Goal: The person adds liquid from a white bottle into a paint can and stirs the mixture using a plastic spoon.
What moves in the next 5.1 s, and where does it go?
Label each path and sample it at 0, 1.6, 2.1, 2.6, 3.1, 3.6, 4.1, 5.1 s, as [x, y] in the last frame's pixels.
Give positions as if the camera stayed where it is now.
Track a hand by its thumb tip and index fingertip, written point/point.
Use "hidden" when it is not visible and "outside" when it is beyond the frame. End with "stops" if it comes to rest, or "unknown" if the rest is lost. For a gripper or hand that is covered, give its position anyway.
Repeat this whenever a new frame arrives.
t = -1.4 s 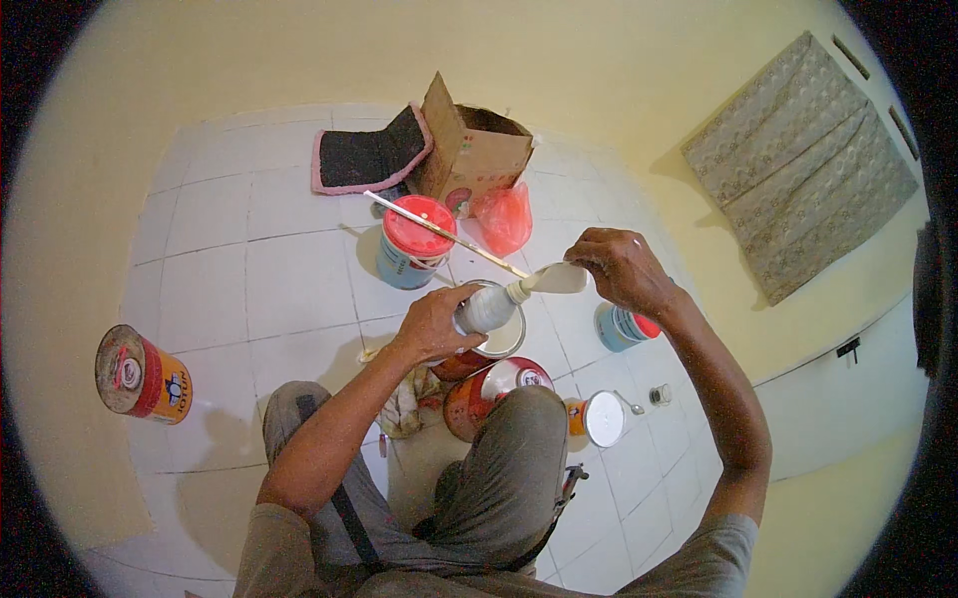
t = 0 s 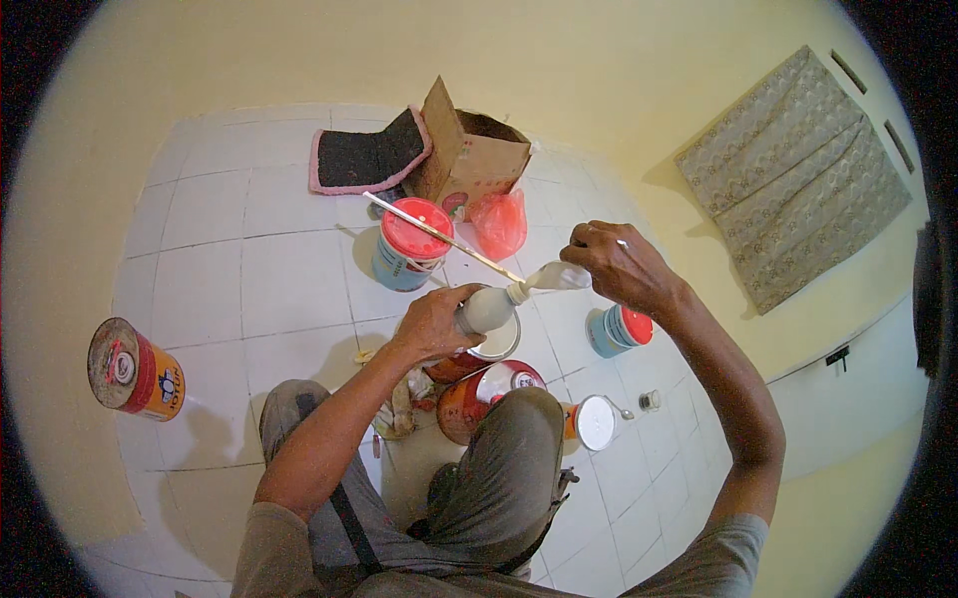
white plastic bottle: [486, 308] [490, 305] [491, 305] [490, 304] [490, 303] [488, 303] [481, 303] [423, 283]
white plastic spoon: [563, 275] [545, 273] [540, 272] [537, 273] [537, 272] [535, 273] [529, 279] [470, 317]
left hand: [479, 340]/[480, 286] [482, 336]/[481, 288] [484, 336]/[480, 290] [481, 337]/[478, 290] [481, 335]/[479, 289] [481, 336]/[479, 288] [473, 330]/[472, 283] [429, 315]/[415, 264]
right hand: [587, 263]/[577, 258] [564, 258]/[567, 255] [555, 262]/[563, 256] [552, 265]/[560, 257] [552, 263]/[562, 257] [551, 264]/[561, 260] [553, 274]/[554, 269] [485, 314]/[477, 313]

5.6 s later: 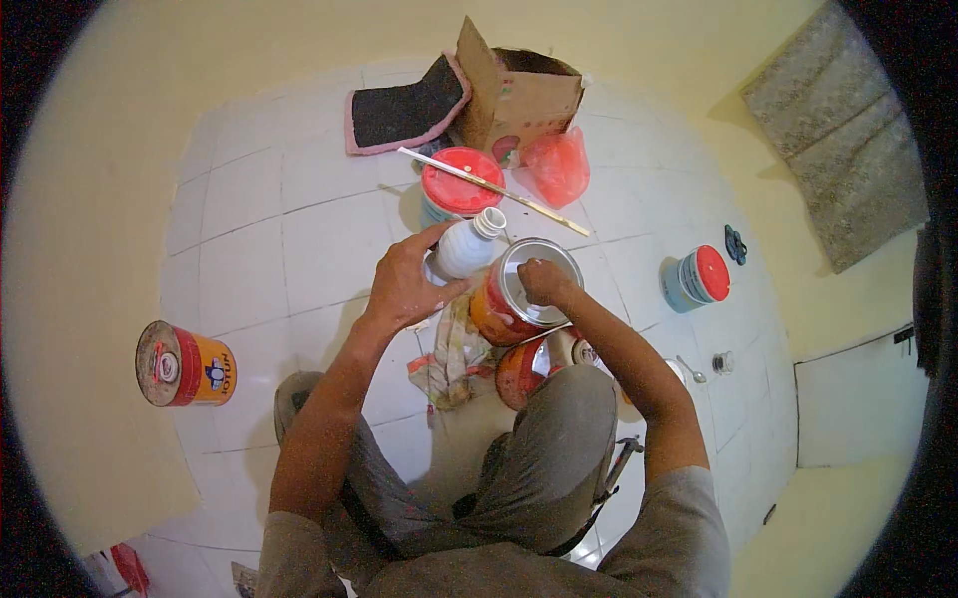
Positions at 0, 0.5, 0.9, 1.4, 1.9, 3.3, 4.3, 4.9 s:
white plastic bottle: [464, 248] [465, 247] [468, 248] [477, 247] [482, 250] [476, 253] [524, 270] [534, 275]
white plastic spoon: [526, 273] [522, 272] [520, 272] [530, 269] [540, 267] [541, 220] [624, 241] [625, 247]
left hand: [469, 282]/[455, 222] [466, 278]/[456, 221] [472, 282]/[456, 224] [476, 280]/[466, 223] [482, 285]/[470, 227] [477, 287]/[460, 230] [517, 302]/[515, 242] [522, 306]/[529, 245]
right hand: [529, 285]/[527, 276] [519, 276]/[522, 276] [514, 271]/[518, 272] [525, 269]/[526, 263] [555, 272]/[557, 265] [553, 231]/[557, 227] [652, 230]/[647, 221] [653, 229]/[642, 221]

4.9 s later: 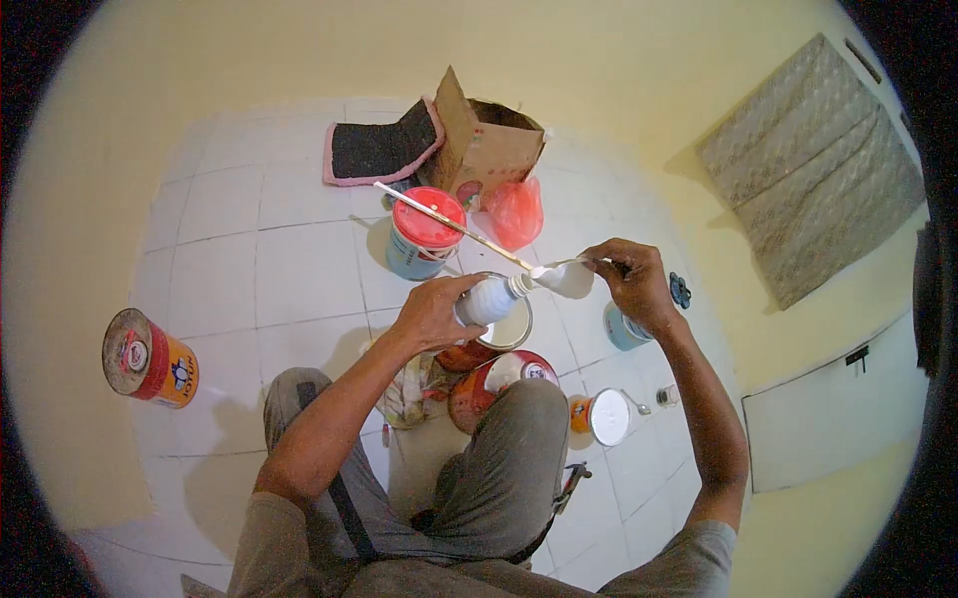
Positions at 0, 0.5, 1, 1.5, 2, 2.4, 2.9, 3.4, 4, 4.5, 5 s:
white plastic spoon: [567, 275] [569, 272] [573, 267] [572, 266] [573, 264] [572, 264] [569, 264] [564, 264] [554, 262] stops
right hand: [591, 260]/[582, 254] [592, 254]/[580, 249] [598, 255]/[580, 245] [600, 256]/[577, 243] [608, 250]/[576, 241] [604, 253]/[572, 242] [599, 253]/[570, 244] [589, 252]/[576, 245] [571, 250]/[572, 243] [561, 251]/[575, 245] [569, 248]/[573, 242]

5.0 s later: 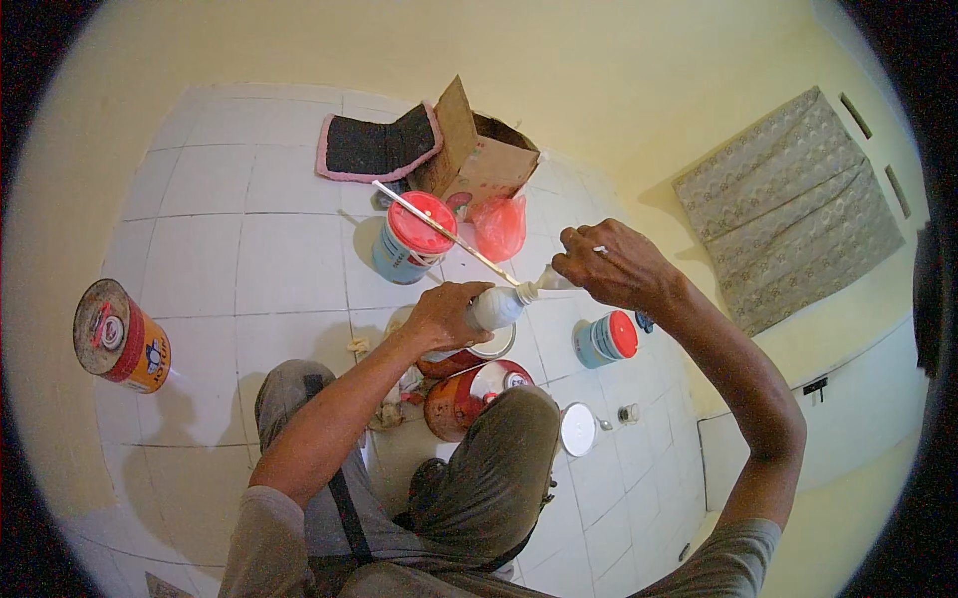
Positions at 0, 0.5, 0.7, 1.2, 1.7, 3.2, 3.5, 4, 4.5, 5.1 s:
white plastic bottle: [497, 306] [497, 304] [495, 305] [496, 304] [494, 305] [436, 292] stops
white plastic spoon: [555, 278] [555, 278] [554, 278] [553, 278] [545, 283] hidden hidden [450, 309] hidden hidden
left hand: [486, 335]/[490, 288] [487, 336]/[489, 287] [487, 338]/[488, 285] [487, 338]/[488, 284] [484, 338]/[485, 285] [429, 321]/[431, 266] [431, 321]/[432, 266] stops
right hand: [573, 268]/[577, 262] [570, 267]/[577, 262] [571, 268]/[579, 264] [571, 266]/[576, 261] [558, 274]/[562, 267] [461, 329]/[459, 316] [454, 321]/[457, 311] [454, 317]/[460, 312] [461, 311]/[466, 304] [453, 314]/[457, 305]

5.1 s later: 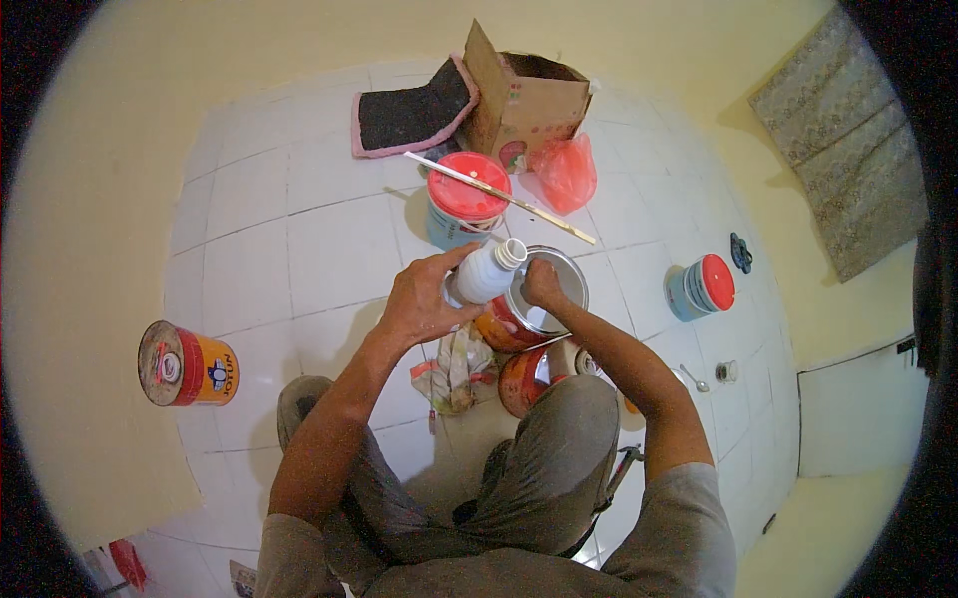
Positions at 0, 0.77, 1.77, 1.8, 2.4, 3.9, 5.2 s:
white plastic bottle: [484, 274] [483, 273] [484, 271] [483, 270] [473, 270] [538, 285] [544, 284]
white plastic spoon: hidden [524, 274] [544, 278] [543, 277] [530, 254] [612, 268] [620, 266]
left hand: [480, 307]/[476, 242] [481, 309]/[476, 244] [483, 308]/[476, 242] [483, 307]/[475, 241] [474, 308]/[462, 241] [525, 315]/[529, 257] [530, 320]/[536, 254]
right hand: [522, 279]/[526, 268] [522, 285]/[528, 278] [553, 289]/[559, 286] [552, 289]/[558, 287] [545, 265]/[547, 269] [642, 260]/[646, 261] [651, 250]/[652, 246]

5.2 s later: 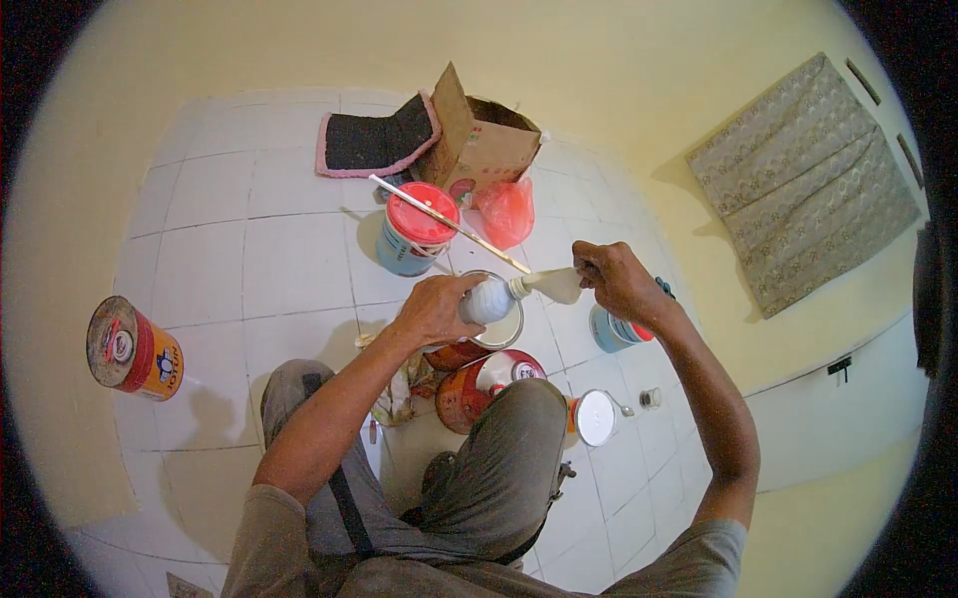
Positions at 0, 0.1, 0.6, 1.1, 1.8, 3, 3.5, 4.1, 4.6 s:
right hand: [585, 270]/[586, 266] [588, 269]/[587, 264] [594, 268]/[588, 259] [596, 268]/[577, 253] [577, 262]/[559, 250] [567, 266]/[544, 259] [568, 267]/[545, 261] [577, 270]/[557, 258] [566, 269]/[567, 264]

